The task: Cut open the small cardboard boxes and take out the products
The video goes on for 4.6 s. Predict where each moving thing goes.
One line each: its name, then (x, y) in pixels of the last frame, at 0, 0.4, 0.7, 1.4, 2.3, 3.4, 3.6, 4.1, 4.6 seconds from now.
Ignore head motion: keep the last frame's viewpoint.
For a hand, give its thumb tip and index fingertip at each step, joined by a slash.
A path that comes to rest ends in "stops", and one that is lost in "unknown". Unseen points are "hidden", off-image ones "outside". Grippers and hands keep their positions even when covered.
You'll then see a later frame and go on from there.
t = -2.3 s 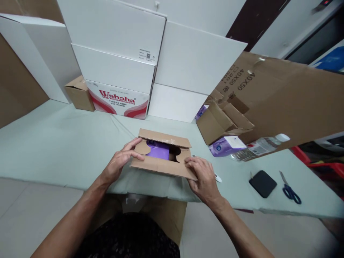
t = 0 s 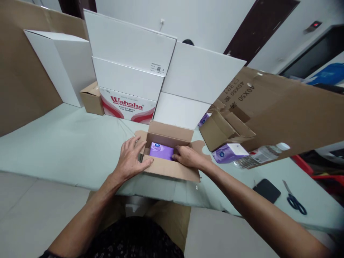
small brown cardboard box with notched flaps: (169, 154) (168, 154) (168, 153) (168, 151) (180, 158) stops
purple tissue pack: (162, 151) (156, 150) (156, 149) (161, 147) (212, 133) (232, 116) (233, 115) (224, 127) (196, 128)
right hand: (173, 156)/(175, 157) (163, 151)/(169, 155) (158, 149)/(163, 154) (163, 141)/(166, 146) (226, 116)/(203, 122) (222, 128)/(218, 119) (222, 128)/(218, 118) (206, 148)/(216, 132) (209, 163)/(216, 149)

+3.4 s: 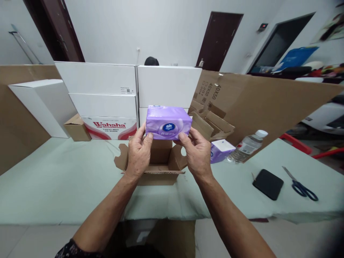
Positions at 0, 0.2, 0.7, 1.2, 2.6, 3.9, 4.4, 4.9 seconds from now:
small brown cardboard box with notched flaps: (156, 165) (156, 165) (156, 165) (156, 165) hidden (224, 144) (226, 149) (249, 131)
purple tissue pack: (168, 123) (168, 122) (158, 133) (151, 137) (146, 156) (161, 165) (158, 166) (158, 165)
left hand: (153, 131)/(153, 120) (154, 131)/(153, 121) (144, 131)/(143, 131) (136, 135)/(133, 134) (135, 156)/(130, 154) (151, 162)/(146, 160) stops
right hand: (178, 132)/(179, 123) (178, 132)/(179, 123) (171, 153)/(176, 136) (179, 167)/(179, 152) unknown

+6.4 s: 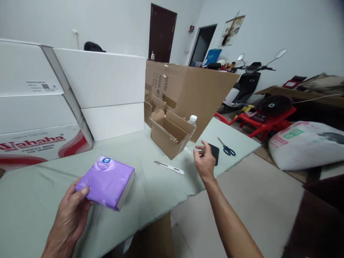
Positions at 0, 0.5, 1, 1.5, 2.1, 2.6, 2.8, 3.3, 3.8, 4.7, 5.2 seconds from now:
small brown cardboard box with notched flaps: (170, 133) (170, 133) (170, 133) (170, 133) (170, 132) (173, 129) (171, 129) (157, 116) stops
purple tissue pack: (107, 183) (115, 182) (125, 181) (127, 179) (135, 184) (134, 184) (134, 183) (134, 184) (159, 196) (188, 148) (184, 148)
clear plastic water bottle: (191, 125) (190, 132) (192, 131) (196, 128) stops
left hand: (91, 185)/(90, 179) (99, 184)/(97, 178) (109, 181)/(106, 176) (112, 180)/(109, 175) (121, 182)/(118, 177) (122, 182)/(120, 178) (121, 181)/(118, 177) (121, 183)/(118, 178) (156, 200)/(151, 182) (132, 200)/(132, 193) (126, 204)/(127, 196)
right hand: (192, 149)/(197, 139) (183, 142)/(188, 130) (180, 140)/(186, 133) (188, 139)/(193, 136) (175, 139)/(180, 139) (180, 135)/(186, 136) (178, 135)/(183, 136) (182, 142)/(185, 134) (169, 200)/(157, 168) (184, 159)/(195, 148) (181, 157)/(190, 150)

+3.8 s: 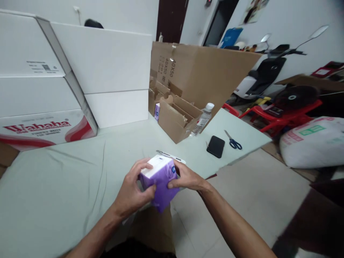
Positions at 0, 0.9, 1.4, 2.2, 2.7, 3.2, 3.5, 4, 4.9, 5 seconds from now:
purple tissue pack: (160, 181) (193, 139) (190, 138) (176, 123) (168, 121) stops
white utility knife: (172, 157) (172, 157) (172, 157) (172, 157) (172, 157) (170, 154) (169, 153) (168, 148) (122, 152) (121, 153)
small brown cardboard box with clear tape: hidden hidden hidden outside outside outside (22, 207) (86, 179) stops
left hand: (156, 184)/(152, 167) (134, 183)/(134, 177) (128, 186)/(130, 179) (116, 188)/(118, 181) (2, 196)/outside outside (14, 236)/outside (62, 194)/(58, 167) (72, 185)/(73, 165) (74, 190)/(73, 164)
right hand: (169, 186)/(159, 155) (188, 150)/(201, 139) (185, 147)/(195, 141) (170, 132)/(175, 128) unknown

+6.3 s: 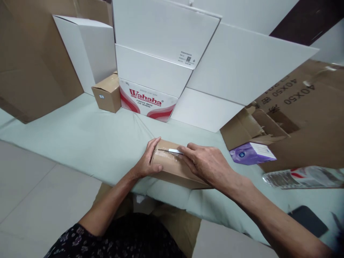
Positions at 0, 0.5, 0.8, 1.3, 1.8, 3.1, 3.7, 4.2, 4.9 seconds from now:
white utility knife: (174, 151) (176, 153) (186, 153) (171, 150) (172, 152) (190, 159) (196, 161) stops
small brown cardboard box with clear tape: (176, 164) (178, 166) (181, 166) (176, 164) (175, 164) (182, 164) (182, 165) (186, 165) (186, 164)
left hand: (163, 169)/(161, 138) (163, 169)/(161, 138) (163, 169)/(161, 138) (163, 169)/(162, 139) (163, 169)/(162, 139) (162, 169)/(160, 141) (162, 168)/(160, 140) (171, 164)/(178, 153) (172, 165)/(178, 151)
right hand: (181, 155)/(181, 154) (190, 155)/(186, 155) (196, 154)/(194, 156) (183, 152)/(181, 153) (188, 156)/(181, 154) (214, 164)/(203, 164) (215, 164)/(209, 165) (212, 167)/(209, 169) (208, 166)/(208, 169)

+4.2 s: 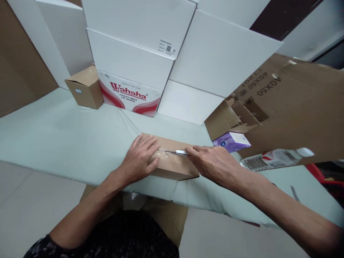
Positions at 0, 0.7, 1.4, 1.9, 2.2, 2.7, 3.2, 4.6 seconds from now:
white utility knife: (181, 153) (181, 154) (189, 158) (196, 155) (178, 155) (181, 156) (194, 151) hidden
right hand: (194, 156)/(192, 158) (190, 156)/(191, 159) (201, 161)/(197, 163) (204, 158)/(204, 161) (183, 156)/(183, 157) (193, 160)/(192, 162) (200, 155)/(201, 158) unknown

